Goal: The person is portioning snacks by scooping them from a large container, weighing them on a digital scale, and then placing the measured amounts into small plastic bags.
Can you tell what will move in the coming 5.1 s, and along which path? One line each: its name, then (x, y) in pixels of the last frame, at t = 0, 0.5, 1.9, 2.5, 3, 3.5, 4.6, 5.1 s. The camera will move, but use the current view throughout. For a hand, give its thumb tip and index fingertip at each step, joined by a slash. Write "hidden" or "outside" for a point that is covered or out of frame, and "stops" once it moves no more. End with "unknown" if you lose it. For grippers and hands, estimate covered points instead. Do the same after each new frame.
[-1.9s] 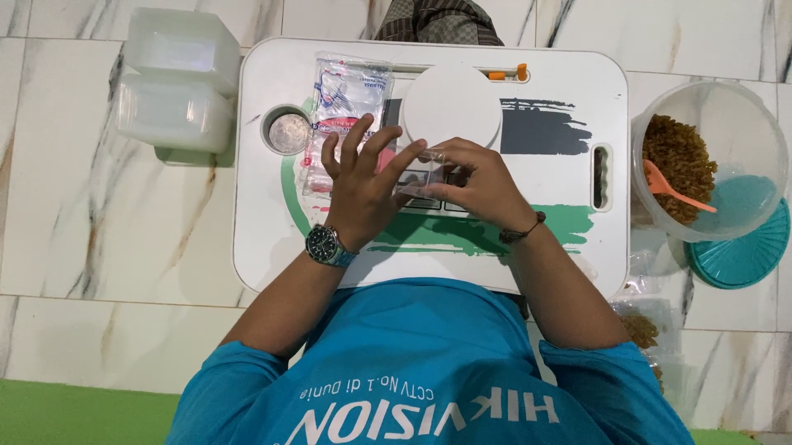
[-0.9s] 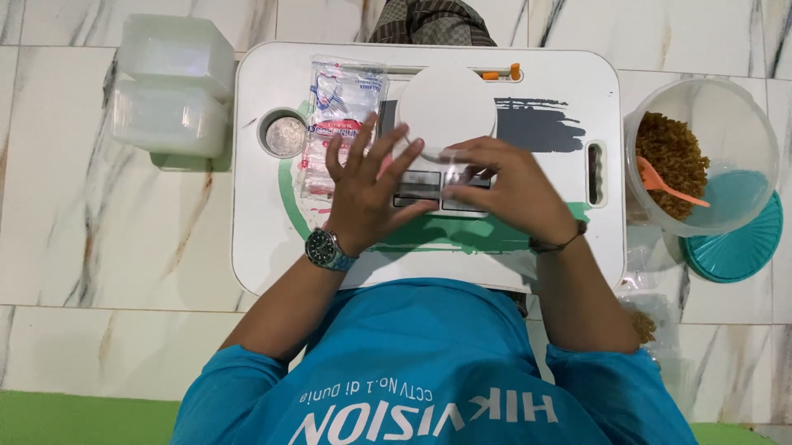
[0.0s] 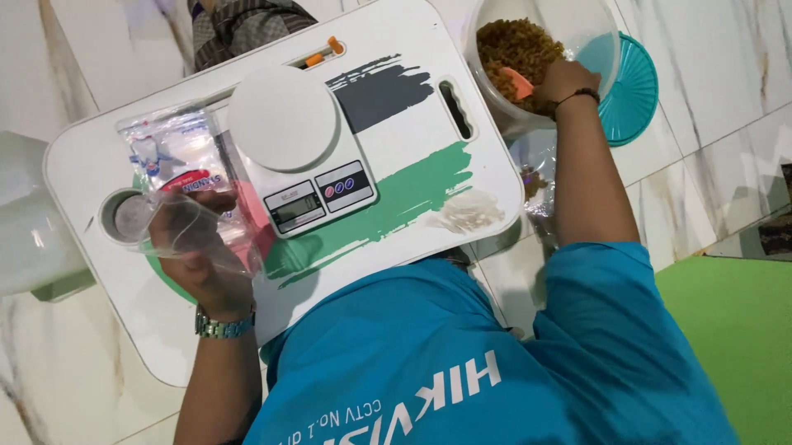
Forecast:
small clear plastic pouch: (204, 229) (200, 242) (225, 247) (251, 260) (243, 252) (234, 251) (238, 225) (256, 168)
orange plastic scoop: (521, 84) (509, 74) (476, 29) (200, 169) (137, 192) (449, 6) (497, 128) (497, 128)
left hand: (195, 261)/(179, 190) (148, 251)/(134, 183) (179, 232)/(190, 158) (186, 234)/(226, 167) (183, 219)/(217, 175) (169, 230)/(199, 161) (154, 213)/(179, 166) (251, 204)/(253, 195)
right hand: (541, 91)/(554, 91) (536, 85)/(544, 89) (529, 34)/(533, 34) (262, 117)/(259, 109) (221, 148)/(195, 140) (501, 28)/(493, 15) (272, 246)/(242, 204) (265, 207)/(260, 185)

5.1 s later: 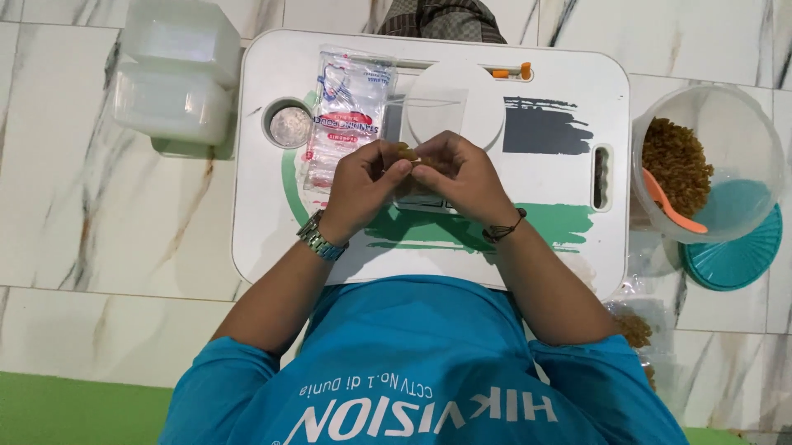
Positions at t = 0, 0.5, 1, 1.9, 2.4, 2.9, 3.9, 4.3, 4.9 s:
small clear plastic pouch: (427, 136) (426, 146) (435, 129) (431, 129) (472, 109) (469, 108) (474, 104) (425, 161) (421, 167)
left hand: (408, 164)/(405, 157) (411, 172)/(408, 163) (413, 180)/(404, 184) (385, 139)/(399, 168) (374, 142)/(389, 153) (366, 142)/(381, 152) (357, 140)/(379, 151) (420, 181)/(413, 166) (413, 176)/(412, 172)
right hand: (417, 172)/(419, 151) (435, 155)/(425, 144) (449, 142)/(450, 120) (448, 144)/(451, 122) (486, 124)/(491, 106) (512, 105)/(524, 98) (502, 116)/(509, 107) (447, 160)/(450, 152) (428, 174)/(428, 148)

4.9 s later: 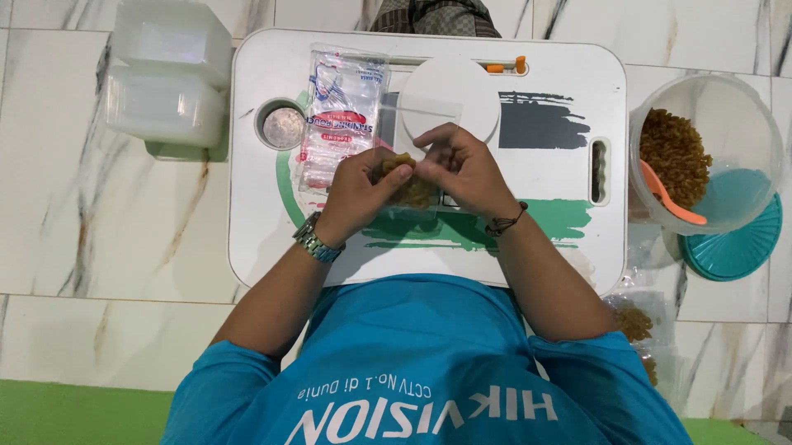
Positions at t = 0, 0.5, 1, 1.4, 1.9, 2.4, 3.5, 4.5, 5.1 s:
small clear plastic pouch: (416, 161) (426, 133) (410, 125) (423, 135) (438, 147) (726, 264) (606, 253) (605, 253) hidden
left hand: (408, 169)/(407, 165) (391, 148)/(390, 119) (391, 148)/(388, 130) (401, 163)/(397, 134) (404, 169)/(392, 133) (371, 153)/(381, 125) (365, 145)/(370, 123) (365, 144)/(372, 124) (371, 150)/(352, 102)
right hand: (424, 167)/(423, 141) (466, 120)/(463, 116) (457, 131)/(452, 119) (468, 119)/(466, 115) (484, 146)/(504, 126) (790, 274)/(778, 267) (645, 271)/(649, 245) (638, 259)/(646, 254) unknown

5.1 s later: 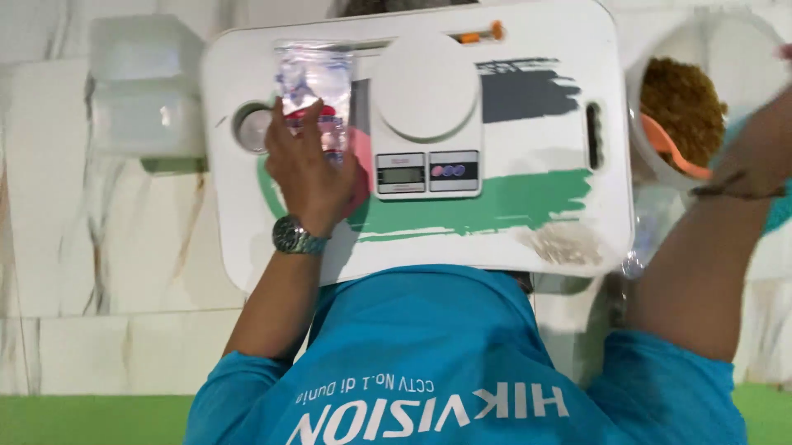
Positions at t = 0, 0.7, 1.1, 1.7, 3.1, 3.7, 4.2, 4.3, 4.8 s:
printed pack of plastic pouches: (314, 105) (423, 109) (454, 92) (454, 94) (496, 74) (370, 135) (281, 124) stops
small clear plastic pouch: hidden hidden hidden hidden (386, 172) (409, 136) (425, 110) (427, 109) (375, 123)
left hand: (349, 146)/(320, 101) (395, 211)/(375, 141) (382, 174)/(381, 160) (382, 166)/(378, 151) (324, 169)/(329, 160) (339, 144)/(344, 148) (286, 124)/(285, 128) (281, 119)/(281, 124) (385, 170)/(380, 148)

